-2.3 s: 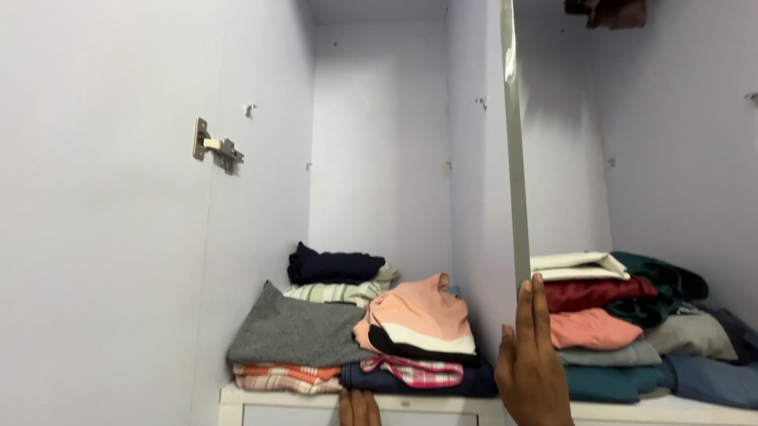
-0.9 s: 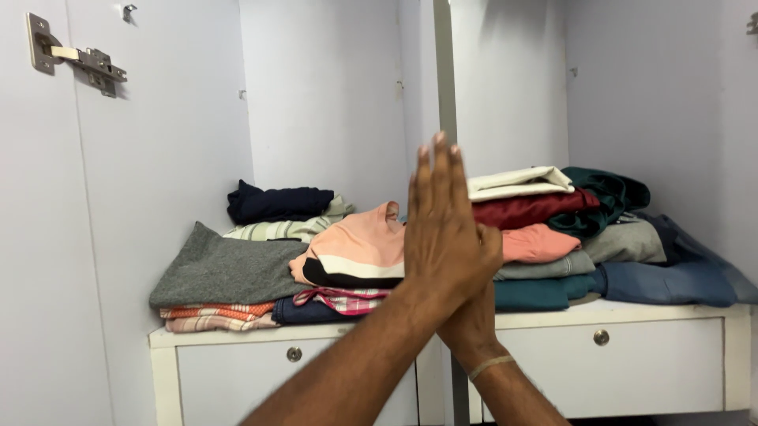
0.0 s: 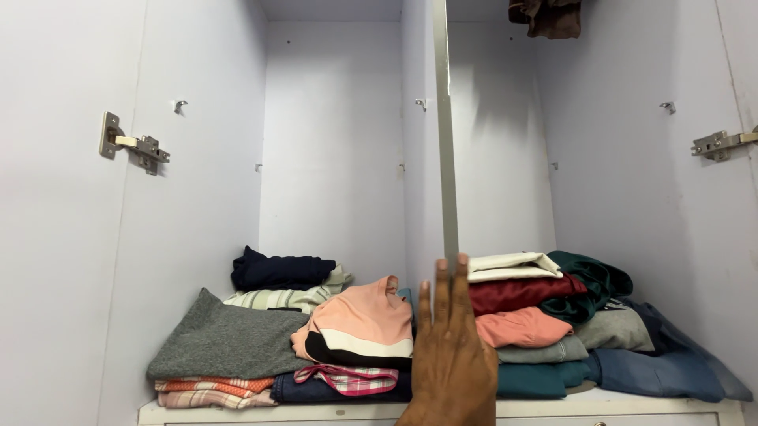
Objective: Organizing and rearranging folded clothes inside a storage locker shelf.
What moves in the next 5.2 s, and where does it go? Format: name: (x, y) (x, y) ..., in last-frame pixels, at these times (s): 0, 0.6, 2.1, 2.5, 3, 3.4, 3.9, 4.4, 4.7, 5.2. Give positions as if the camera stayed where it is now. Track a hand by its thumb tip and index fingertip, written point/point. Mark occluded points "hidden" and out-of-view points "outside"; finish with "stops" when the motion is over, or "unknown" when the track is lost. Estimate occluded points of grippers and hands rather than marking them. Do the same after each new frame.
white garment with button and dark label: (512, 262) (512, 262) (504, 261) (502, 263) (503, 263) (508, 256) (504, 272) (514, 252) (578, 260) (663, 261)
left hand: (476, 338)/(457, 270) (489, 335)/(485, 315) (499, 344)/(492, 334) (502, 343)/(495, 334) (505, 349)/(497, 336) (500, 347)/(493, 333) (500, 345)/(494, 335) (501, 347)/(494, 336) (523, 304)/(524, 250) (525, 269)/(538, 244)
right hand: (473, 337)/(450, 309) (459, 367)/(478, 330) (513, 289)/(514, 255) (518, 284)/(506, 257) (519, 280)/(506, 230) (533, 274)/(517, 247) (523, 284)/(495, 254) (534, 257)/(509, 236) (581, 239)/(545, 228) (635, 221)/(584, 227)

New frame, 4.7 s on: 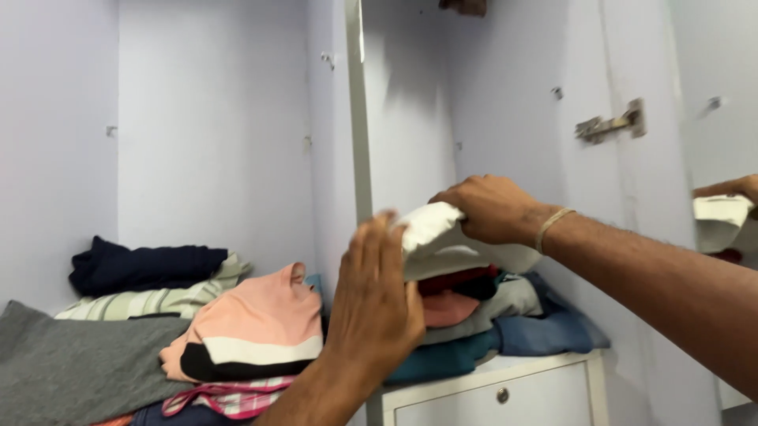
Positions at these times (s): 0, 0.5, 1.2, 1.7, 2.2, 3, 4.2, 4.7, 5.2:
white garment with button and dark label: (456, 237) (516, 237) (328, 367) (203, 275) (236, 249) (250, 272) (242, 281) (249, 286) (249, 286)
peach top with white and black stripes: (251, 325) (251, 325) (251, 325) (251, 325) (251, 325) (251, 325) (251, 325) (251, 325) (235, 327)
left hand: (405, 285)/(404, 229) (404, 250)/(418, 222) (123, 359)/(161, 337) (44, 279)/(80, 250) (169, 236)/(175, 226) (211, 294)/(216, 273) (197, 283)/(196, 287) (231, 318)/(234, 305) (200, 339)/(209, 309)
right hand: (462, 216)/(430, 205) (505, 196)/(462, 203) (301, 341)/(293, 303) (196, 241)/(180, 236) (253, 206)/(258, 209) (269, 292)/(284, 283) (269, 283)/(279, 291) (256, 272)/(259, 274) (226, 341)/(234, 333)

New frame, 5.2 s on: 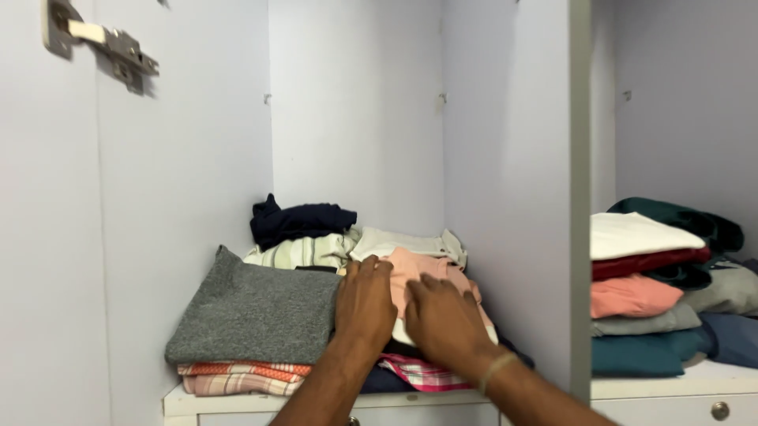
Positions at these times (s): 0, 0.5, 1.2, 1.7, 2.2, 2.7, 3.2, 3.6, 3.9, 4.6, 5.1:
white garment with blue stitching: (637, 235) (637, 235) (637, 235) (637, 235) (637, 235) (632, 244) (646, 258) (696, 253) outside outside outside
dark red satin garment: (642, 263) (642, 263) (642, 263) (642, 263) (642, 263) (642, 263) (660, 310) (715, 307) outside outside (672, 308)
peach top with white and black stripes: (415, 290) (402, 313) (461, 347) stops
left hand: (383, 298)/(387, 269) (400, 369)/(402, 329) outside/(430, 367) (727, 425)/(684, 331) outside/(669, 366) outside/(655, 389) outside/(661, 410) outside outside outside/(757, 323) (610, 252)/(600, 243)
right hand: (410, 303)/(412, 296) (444, 421)/(423, 354) outside/(624, 416) outside/(614, 408) (756, 382)/(711, 333) (671, 274)/(639, 224) (697, 293)/(687, 225) outside/(729, 223) outside outside outside

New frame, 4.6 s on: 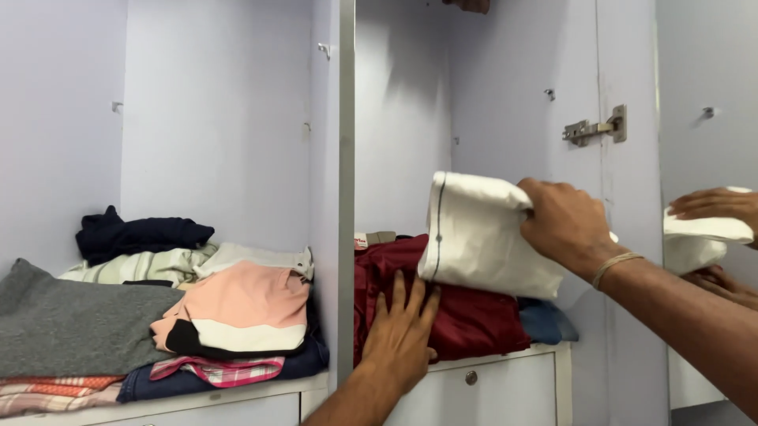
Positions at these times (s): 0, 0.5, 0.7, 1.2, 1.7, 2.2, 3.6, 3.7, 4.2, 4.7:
white garment with blue stitching: (497, 237) (509, 237) (501, 243) (510, 272) (511, 283) (501, 301) outside (252, 421) (202, 227) (261, 242)
dark red satin garment: (438, 302) (416, 287) (412, 273) (417, 264) (420, 262) (401, 251) (436, 267) stops
left hand: (439, 358)/(435, 289) (382, 252)/(379, 246) (385, 234)/(383, 214) (386, 264)/(376, 223) (393, 284)/(386, 238) (398, 311)/(403, 270) outside/(276, 425) outside/(215, 407) (154, 198)/(171, 185) (235, 255)/(251, 241)
right hand: (536, 221)/(523, 204) (547, 222)/(536, 201) (547, 229)/(535, 207) (544, 251)/(533, 234) (543, 260)/(530, 246) (524, 267)/(508, 259) outside outside/(300, 409) (243, 189)/(232, 180) (283, 259)/(277, 244)

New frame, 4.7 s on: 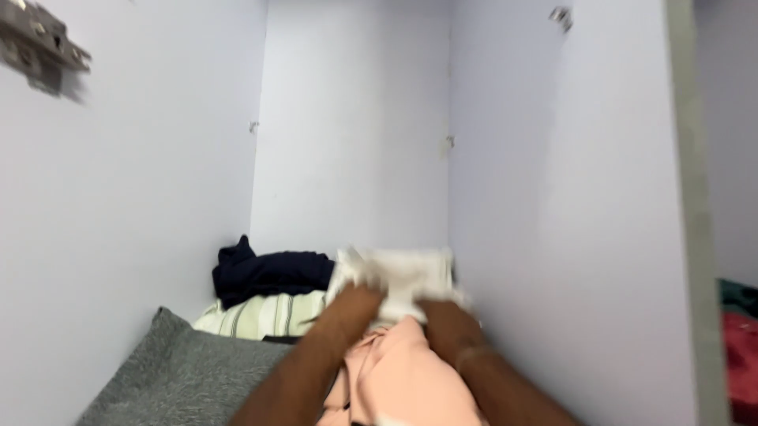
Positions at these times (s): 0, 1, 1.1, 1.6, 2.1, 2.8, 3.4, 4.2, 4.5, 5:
white garment with blue stitching: (400, 282) (395, 298) (394, 297) (390, 295) (395, 300) (389, 301) (389, 301) (370, 315) stops
peach top with white and black stripes: (403, 381) (403, 381) (403, 381) (403, 381) (403, 381) (403, 381) (403, 381) (396, 414) (401, 399) (378, 398)
left hand: (367, 295)/(384, 278) (371, 315)/(374, 295) (365, 307)/(370, 290) (348, 301)/(357, 278) (361, 317)/(358, 293) (368, 331)/(372, 314) (366, 330)/(372, 311) (326, 367)/(337, 357) (338, 359)/(345, 355) (302, 394)/(311, 382)
right hand: (429, 306)/(418, 285) (396, 325)/(405, 297) (399, 321)/(409, 300) (406, 316)/(414, 290) (398, 322)/(407, 316) (409, 322)/(413, 317) (410, 322)/(413, 321) (388, 314)/(392, 315) (383, 330)/(400, 362) outside/(392, 401)

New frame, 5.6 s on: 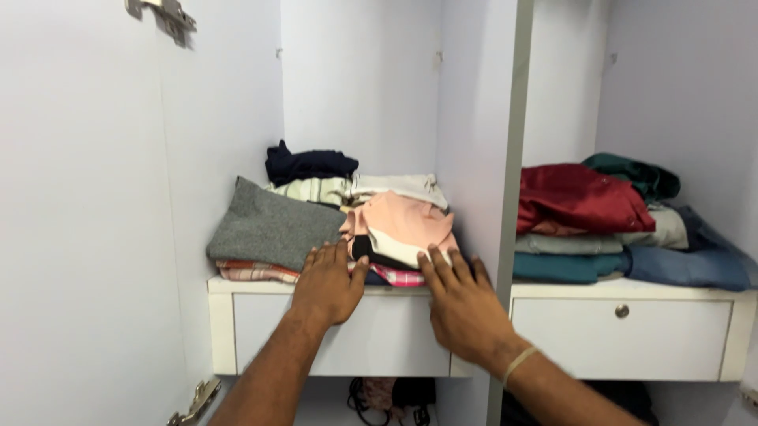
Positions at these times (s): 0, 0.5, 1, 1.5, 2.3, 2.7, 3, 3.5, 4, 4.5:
peach top with white and black stripes: (399, 228) (399, 228) (399, 228) (399, 228) (399, 228) (399, 228) (399, 228) (417, 221) (430, 230) (418, 238)
left hand: (363, 262)/(342, 243) (366, 263)/(344, 242) (366, 267)/(344, 245) (364, 265)/(341, 243) (361, 272)/(340, 248) (426, 278)/(413, 226) (407, 259)/(385, 228) (389, 277)/(380, 245) (396, 218)/(386, 214) (387, 210)/(383, 197)
right hand: (434, 305)/(425, 254) (440, 329)/(429, 252) (451, 310)/(442, 260) (490, 250)/(460, 223) (481, 254)/(463, 251) (480, 251)/(471, 209) (458, 281)/(451, 238) (400, 254)/(398, 242) (397, 224)/(397, 212) (394, 205)/(396, 209)

